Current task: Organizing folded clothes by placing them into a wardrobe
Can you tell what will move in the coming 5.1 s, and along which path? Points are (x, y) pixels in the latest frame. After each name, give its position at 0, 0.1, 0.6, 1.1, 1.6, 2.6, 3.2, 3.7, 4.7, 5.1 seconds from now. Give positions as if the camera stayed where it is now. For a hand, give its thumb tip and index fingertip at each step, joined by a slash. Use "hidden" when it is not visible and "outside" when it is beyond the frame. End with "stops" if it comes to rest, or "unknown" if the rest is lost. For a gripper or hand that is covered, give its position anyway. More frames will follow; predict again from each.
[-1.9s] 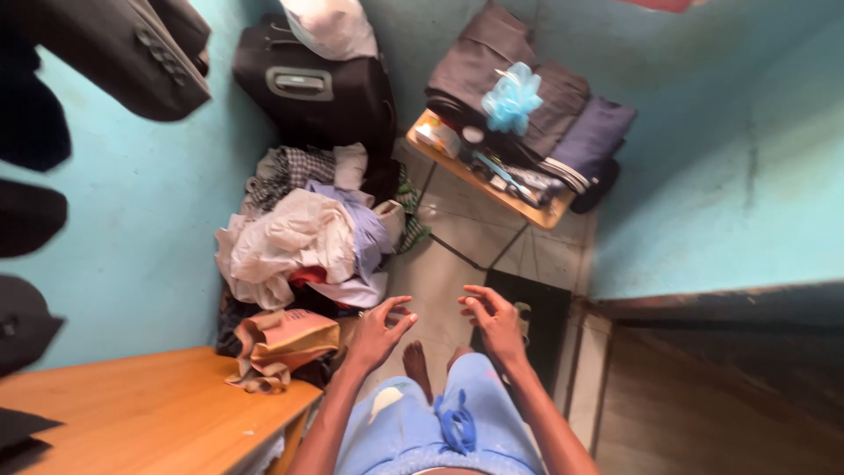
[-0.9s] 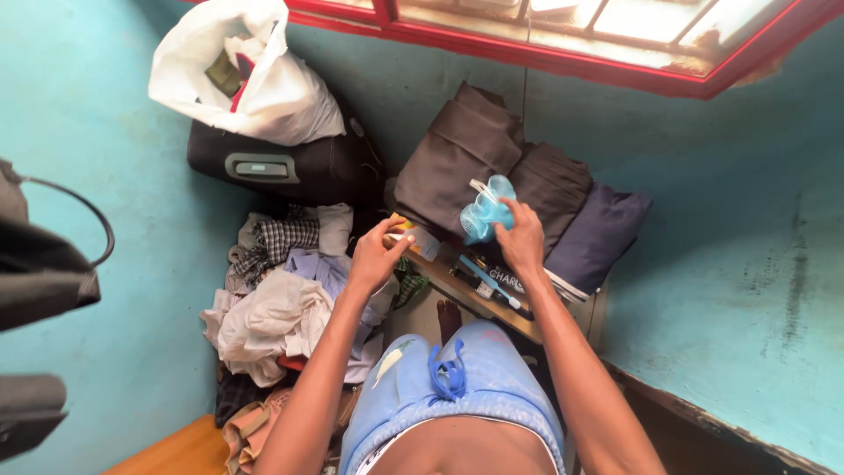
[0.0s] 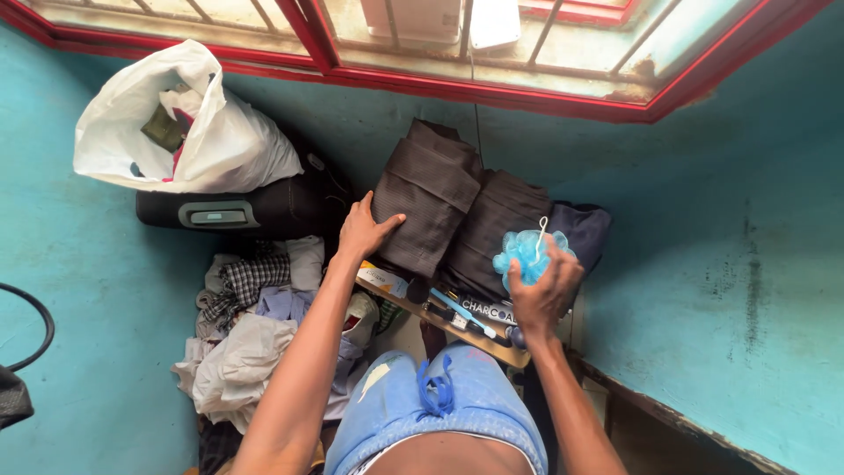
creased folded black trousers: (425, 195) (425, 197) (432, 195) (514, 199) (452, 347) outside outside outside outside outside
left hand: (404, 218)/(371, 195) (406, 217)/(371, 193) (423, 210)/(409, 197) (478, 277)/(486, 252) (404, 461)/(383, 427) outside outside outside outside outside
right hand: (515, 264)/(545, 242) (492, 260)/(508, 244) (443, 219)/(464, 218) (469, 233)/(448, 231) (433, 326)/(413, 321) outside outside outside outside outside

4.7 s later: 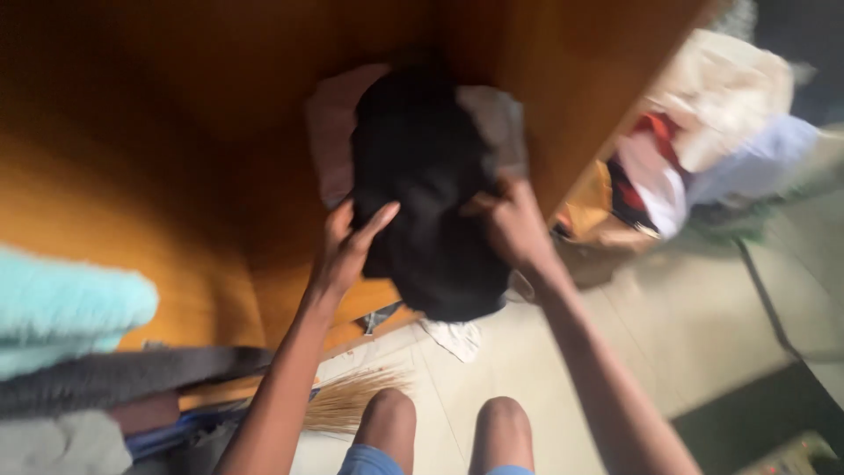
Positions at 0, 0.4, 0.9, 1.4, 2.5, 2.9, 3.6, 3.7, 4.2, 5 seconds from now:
creased folded black trousers: (425, 191) (426, 98) (406, 92) (413, 66) (405, 68) (408, 57) (407, 62) (405, 61) (424, 68) (424, 68)
folded pink garment: (335, 132) (335, 132) (335, 132) (335, 132) (354, 135) (353, 136) (345, 144) stops
left hand: (405, 203)/(392, 190) (375, 144)/(334, 92) (376, 158)/(326, 101) (390, 115)/(345, 68) (348, 108)/(315, 111) (329, 119)/(310, 129) (307, 160)/(266, 154) (312, 180)/(280, 163) (407, 269)/(391, 246) outside
right hand: (465, 210)/(456, 193) (448, 103)/(451, 82) (428, 83)/(430, 73) (434, 35)/(437, 29) (422, 55)/(428, 45) (360, 87)/(390, 72) (371, 102)/(378, 64) (362, 114)/(369, 86) (428, 264)/(421, 242) outside

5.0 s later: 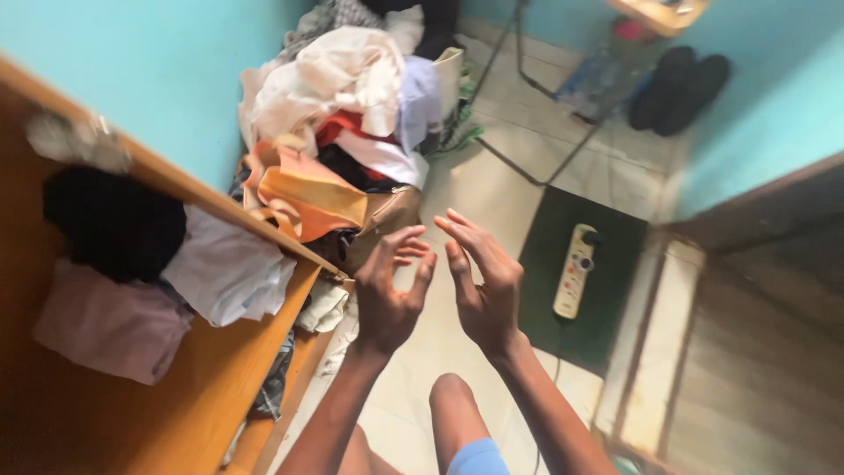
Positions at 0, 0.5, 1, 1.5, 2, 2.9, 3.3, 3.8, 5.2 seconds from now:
left hand: (432, 254)/(420, 227) (584, 293)/(564, 232) (567, 202)/(555, 179) outside outside outside outside outside outside
right hand: (449, 244)/(436, 222) (719, 247)/(698, 199) (652, 164)/(633, 141) outside outside outside outside outside outside

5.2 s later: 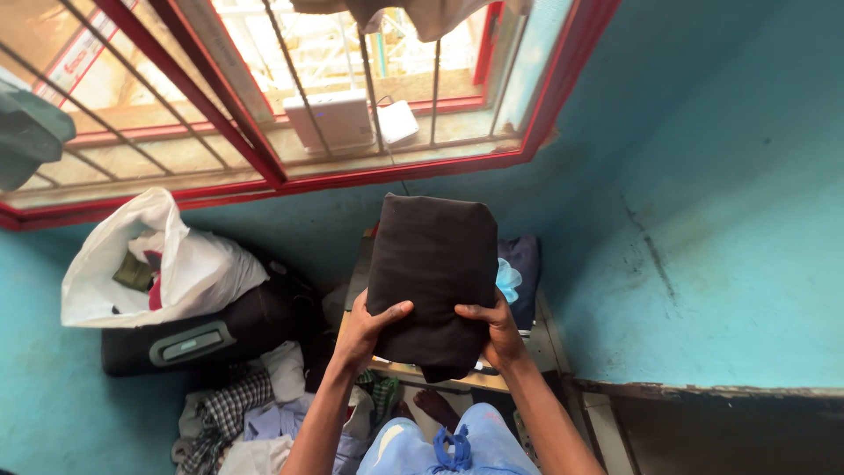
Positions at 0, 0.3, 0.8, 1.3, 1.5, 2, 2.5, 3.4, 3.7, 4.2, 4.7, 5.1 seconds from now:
smooth folded black trousers: (431, 282) (445, 295) (462, 330) (487, 333) (512, 338) (643, 394) outside outside outside outside outside outside
left hand: (415, 307)/(403, 294) (434, 332)/(418, 315) (433, 352)/(422, 323) (464, 351)/(457, 329) (489, 352)/(480, 327) (624, 393)/(606, 333) outside outside outside outside outside outside
right hand: (449, 308)/(459, 274) (471, 320)/(482, 282) (483, 348)/(491, 299) (514, 350)/(506, 308) (540, 355)/(543, 303) (662, 420)/(666, 369) outside outside outside outside outside outside

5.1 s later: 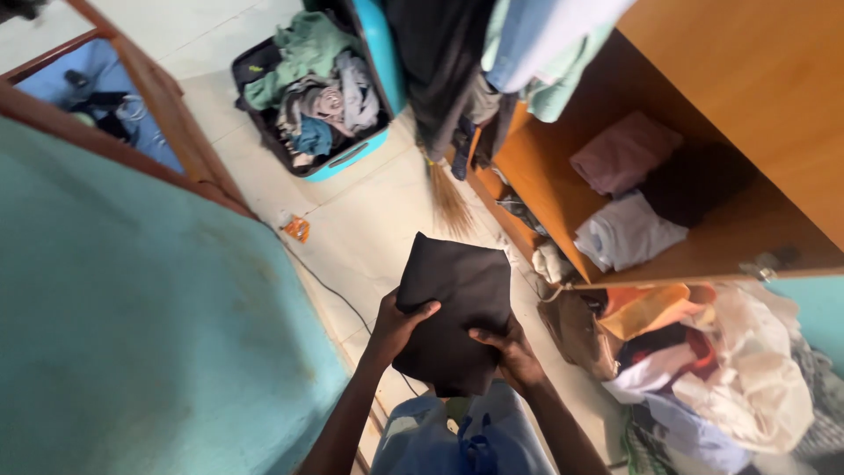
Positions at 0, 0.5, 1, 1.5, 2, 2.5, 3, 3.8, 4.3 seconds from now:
smooth folded black trousers: (452, 314) (524, 303) (627, 240) (637, 212) (642, 220) (635, 227) (635, 227) (635, 227) hidden
left hand: (439, 305)/(432, 297) (495, 318)/(475, 280) (500, 340)/(491, 316) (494, 344)/(485, 327) (488, 350)/(479, 334) (512, 354)/(505, 335) (525, 380)/(526, 356) outside outside
right hand: (471, 331)/(478, 304) (536, 319)/(553, 301) (639, 263)/(635, 247) (644, 248)/(656, 220) (628, 251)/(632, 247) (602, 269)/(604, 246) (597, 359)/(584, 341) outside outside

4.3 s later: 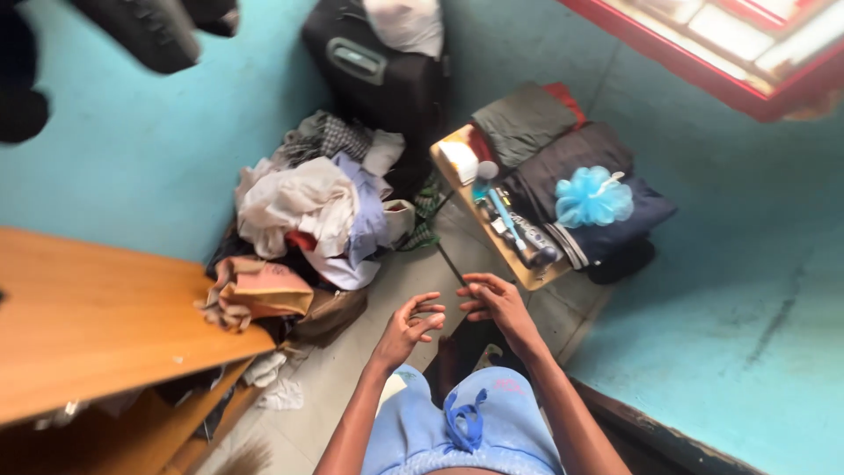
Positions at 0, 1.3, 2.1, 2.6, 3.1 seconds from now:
left hand: (443, 318)/(438, 296) (469, 100)/(474, 99) (496, 93)/(492, 74) (502, 111)/(496, 92) (521, 99)/(504, 95)
right hand: (470, 286)/(463, 279) (530, 123)/(527, 120) (543, 127)/(539, 127) (542, 119)/(539, 119) (533, 127)/(534, 128)

